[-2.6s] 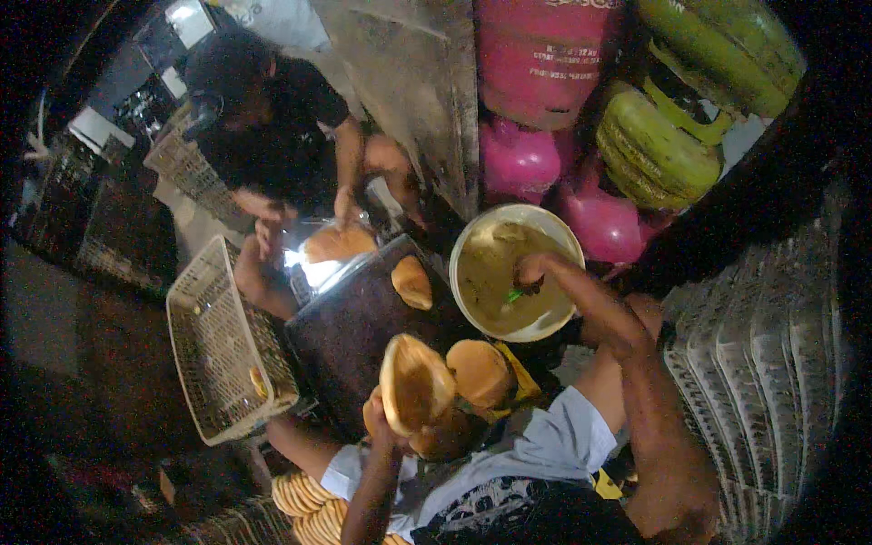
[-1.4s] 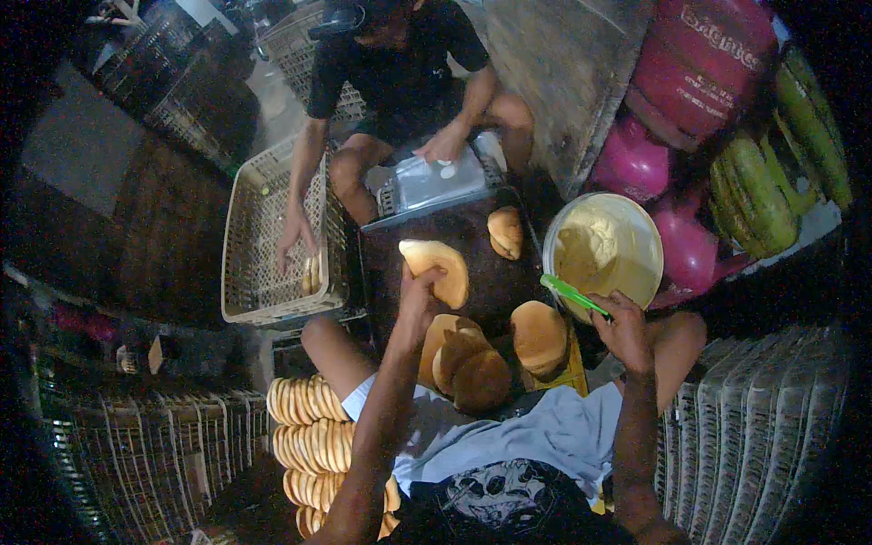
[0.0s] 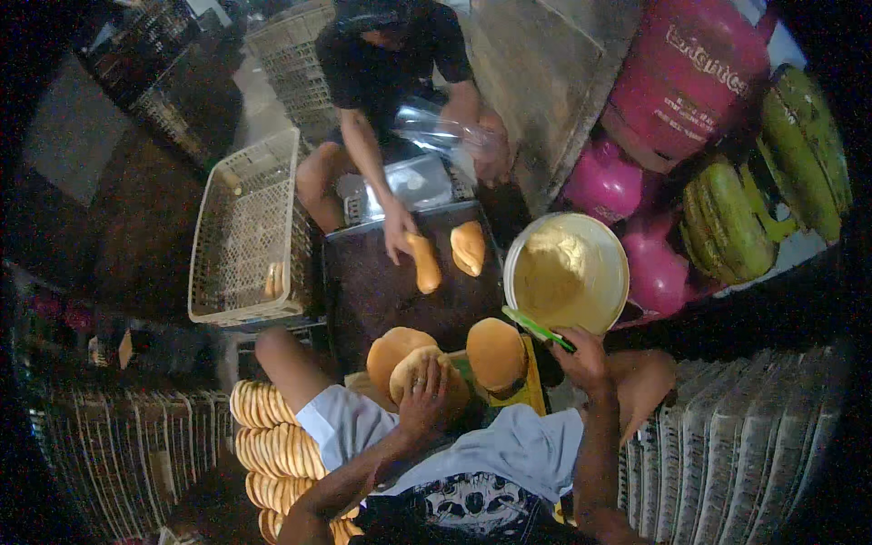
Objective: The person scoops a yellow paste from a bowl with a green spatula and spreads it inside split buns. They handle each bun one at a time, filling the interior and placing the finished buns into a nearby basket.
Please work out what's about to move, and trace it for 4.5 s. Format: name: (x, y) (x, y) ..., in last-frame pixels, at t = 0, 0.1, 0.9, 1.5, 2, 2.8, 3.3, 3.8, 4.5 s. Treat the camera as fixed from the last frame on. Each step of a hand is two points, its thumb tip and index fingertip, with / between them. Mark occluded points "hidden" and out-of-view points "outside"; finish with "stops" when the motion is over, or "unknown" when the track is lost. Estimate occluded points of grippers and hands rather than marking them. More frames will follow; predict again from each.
green spatula: (535, 327) (534, 327) (532, 324) (492, 343) (439, 374) (523, 313) (557, 268) (549, 261) (454, 316)
golden split bun: (425, 377) (426, 379) (482, 384) (404, 384) (355, 369) (422, 328) (423, 309) (418, 291) (408, 346)
left hand: (445, 390)/(443, 356) (448, 402)/(448, 368) (459, 367)/(452, 351) (409, 371)/(429, 357) (368, 356)/(395, 342) (394, 332)/(399, 331) (376, 336)/(387, 340) (383, 319)/(402, 323) (393, 296)/(438, 297)
right hand: (556, 347)/(557, 331) (552, 345)/(554, 329) (530, 372)/(526, 363) (500, 361)/(485, 385) (464, 385)/(479, 413) (543, 336)/(534, 338) (547, 273)/(547, 280) (546, 258)/(546, 265) (486, 327)/(480, 307)

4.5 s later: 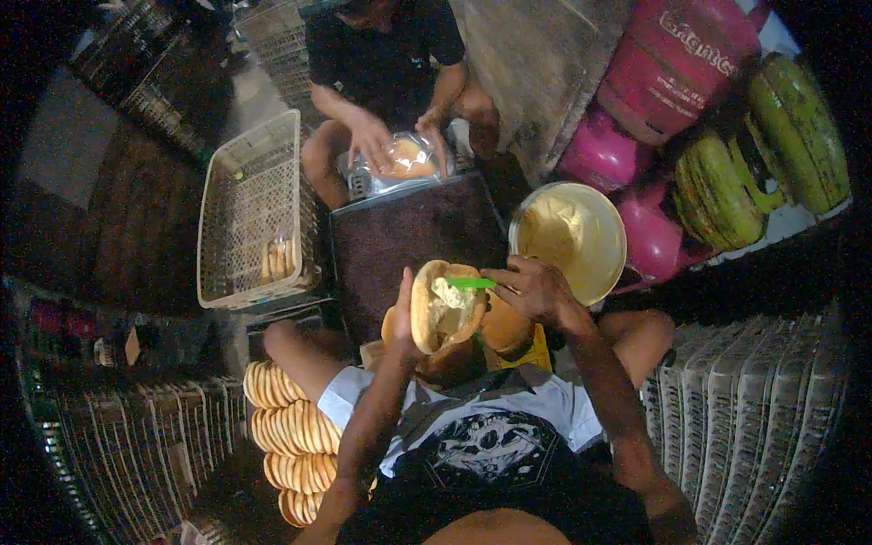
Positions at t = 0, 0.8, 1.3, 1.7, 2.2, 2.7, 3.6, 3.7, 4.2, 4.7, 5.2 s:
green spatula: (466, 285) (467, 303) (480, 301) (524, 250) (521, 244) (509, 249) (455, 308) (454, 312) (481, 302) (518, 263) (519, 264)
golden split bun: (446, 305) (445, 284) (490, 251) (442, 222) (480, 233) (265, 251) stops
golden split bun: hidden hidden hidden (448, 344) (448, 344) (453, 369) (392, 341) (391, 337) (415, 290) (445, 245) (458, 221)
left hand: (408, 269)/(449, 267) (425, 279)/(439, 286) (429, 263)/(442, 269) (404, 233)/(406, 224) (443, 253)/(434, 249) (467, 370)/(466, 349) (390, 285)/(424, 277) (392, 282)/(421, 277) (415, 274)/(431, 260) (417, 266)/(412, 248) (433, 235)/(422, 227)
right hand: (497, 294)/(490, 276) (484, 314)/(477, 301) (498, 314)/(494, 304) (531, 275)/(529, 270) (529, 272)/(526, 269) (517, 273)/(511, 278) (484, 307)/(467, 282) (483, 312)/(466, 288) (520, 307)/(502, 283) (543, 283)/(541, 260) (543, 281)/(542, 266)

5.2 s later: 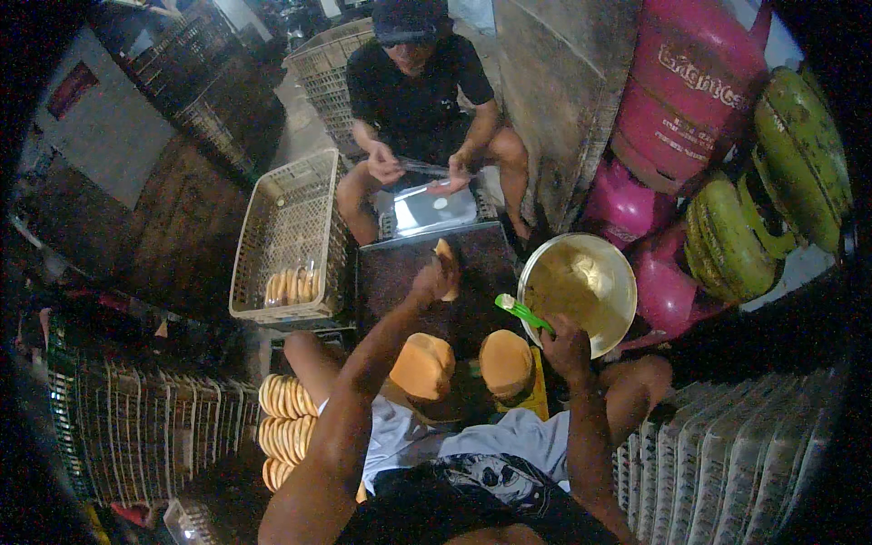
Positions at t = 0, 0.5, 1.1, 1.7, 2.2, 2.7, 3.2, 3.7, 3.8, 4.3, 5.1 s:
green spatula: (523, 313) (589, 303) (569, 306) (546, 308) (445, 365) (537, 311) (569, 299) (564, 304) (562, 305) (557, 310) (463, 338)
golden split bun: (446, 268) (429, 178) (429, 178) (429, 178) (429, 178) (429, 178) hidden hidden hidden hidden hidden
golden split bun: (505, 362) (510, 361) (425, 372) (447, 342) (404, 347) (446, 299) (472, 256) stops
golden split bun: hidden hidden hidden hidden hidden (426, 367) (426, 367) (420, 387) (418, 396) (429, 395) (385, 348)
left hand: (451, 279)/(443, 270) (505, 371)/(507, 337) (391, 359)/(414, 357) (418, 315)/(454, 327) (397, 316)/(420, 321) (443, 306)/(439, 288) (452, 310)/(455, 292) (438, 398)/(443, 374) (443, 412)/(450, 389) (438, 404)/(442, 384) (385, 340)/(420, 325)
right hand: (545, 331)/(546, 316) (590, 317)/(596, 308) (558, 302)/(561, 301) (573, 325)/(566, 321) (484, 357)/(466, 340) (563, 332)/(557, 313) (587, 318)/(590, 307) (553, 311)/(551, 304) (553, 313)/(551, 308) (581, 324)/(573, 320) (477, 354)/(492, 353)

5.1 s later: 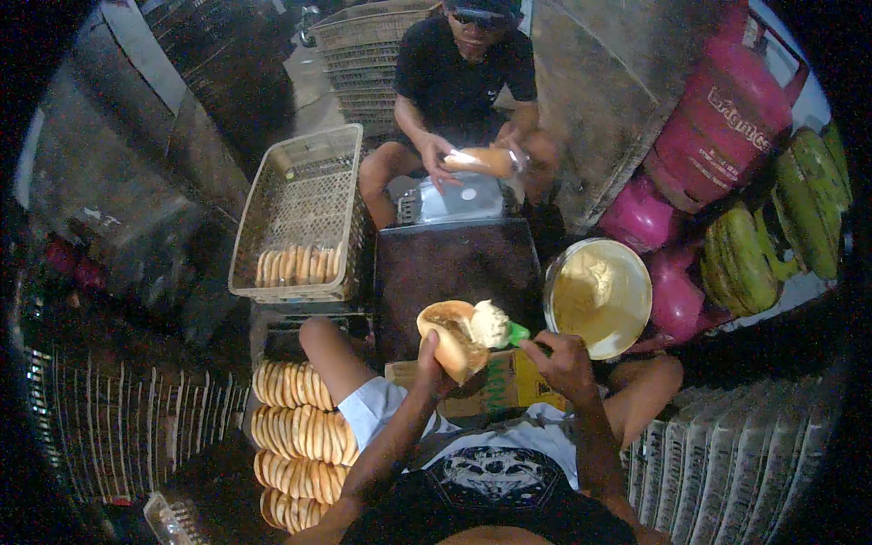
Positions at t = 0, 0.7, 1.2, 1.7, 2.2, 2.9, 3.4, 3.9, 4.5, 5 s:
green spatula: (507, 331) (490, 345) (520, 331) (565, 306) (576, 310) (573, 311) (572, 312) (482, 332) (566, 309) (565, 315)
golden split bun: (452, 338) (461, 353) (465, 312) (461, 297) (485, 261) stops
golden split bun: (452, 354) (452, 354) (452, 354) (452, 354) (452, 354) (453, 354) (461, 339) (460, 346) (440, 284) (470, 246)
left hand: (425, 329)/(455, 316) (437, 314)/(466, 323) (440, 305)/(452, 301) (464, 306)/(467, 294) (448, 323)/(448, 299) (437, 327)/(455, 333) (444, 314)/(470, 332) (438, 312)/(469, 318) (445, 288)/(440, 277) (464, 296)/(459, 280)
right hand: (522, 348)/(534, 347) (530, 343)/(513, 331) (558, 345)/(549, 330) (588, 331)/(587, 318) (590, 329)/(592, 317) (574, 305)/(578, 302) (592, 315)/(591, 313) (517, 344)/(502, 326) (581, 331)/(580, 315) (578, 335)/(582, 325)

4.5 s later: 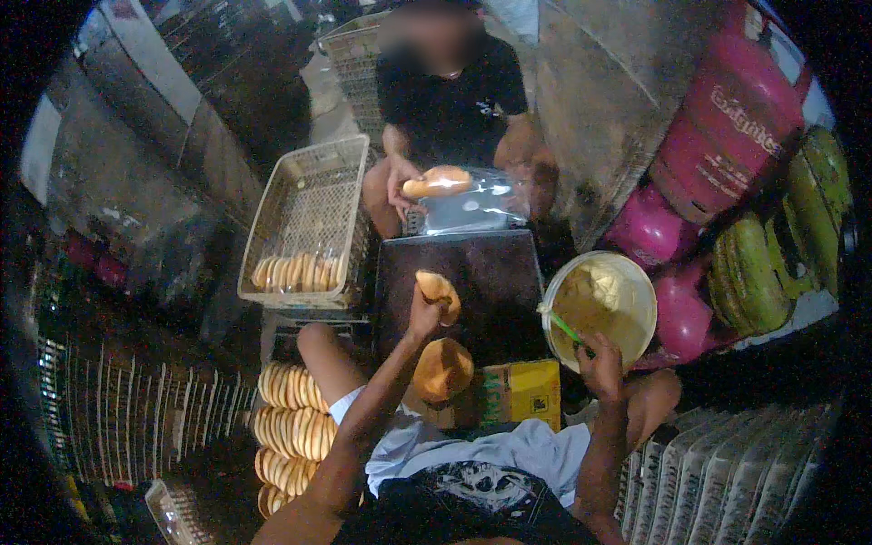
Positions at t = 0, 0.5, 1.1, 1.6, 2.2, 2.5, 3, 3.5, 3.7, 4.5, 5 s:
green spatula: (563, 324) (562, 331) (587, 299) (563, 329) (480, 344) (479, 374) (547, 333) (561, 336) (582, 341) (593, 327) (598, 320)
golden split bun: (437, 296) (469, 259) (332, 233) stops
golden split bun: (444, 369) (444, 369) (446, 358) (448, 361) (458, 364) (416, 352) (455, 323) (471, 269) stops
left hand: (445, 299)/(441, 288) (466, 308)/(462, 291) (434, 367)/(437, 338) (426, 339)/(441, 341) (434, 322)/(471, 335) (402, 317)/(428, 326) (466, 324)/(463, 313) (465, 317)/(462, 304) (434, 342)/(428, 318) (334, 316)/(305, 301) (345, 311)/(316, 297)
right hand: (577, 348)/(578, 331) (575, 352)/(579, 341) (601, 308)/(600, 306) (589, 335)/(586, 335) (509, 364)/(505, 343) (514, 378)/(501, 356) (569, 355)/(569, 338) (577, 355)/(582, 340) (592, 359)/(596, 345) (586, 317)/(592, 314) (607, 322)/(608, 315)

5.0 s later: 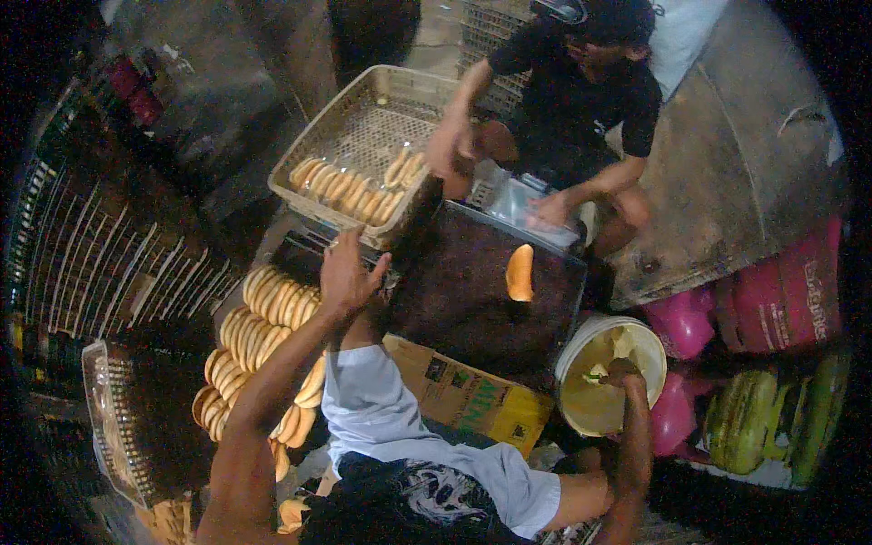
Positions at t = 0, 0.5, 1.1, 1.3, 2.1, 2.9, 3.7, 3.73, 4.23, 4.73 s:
left hand: (385, 257)/(360, 228) (387, 267)/(364, 237) (370, 270)/(354, 246) (364, 271)/(350, 250) (376, 271)/(362, 247) (373, 270)/(358, 249) stops
right hand: (605, 382)/(609, 375) (412, 327)/(420, 310) (408, 315)/(412, 307) (423, 310)/(427, 303) (518, 334)/(544, 339) (526, 318)/(558, 333) (522, 322)/(557, 327) (523, 322)/(557, 327) (526, 317)/(560, 332) (584, 337)/(621, 353)

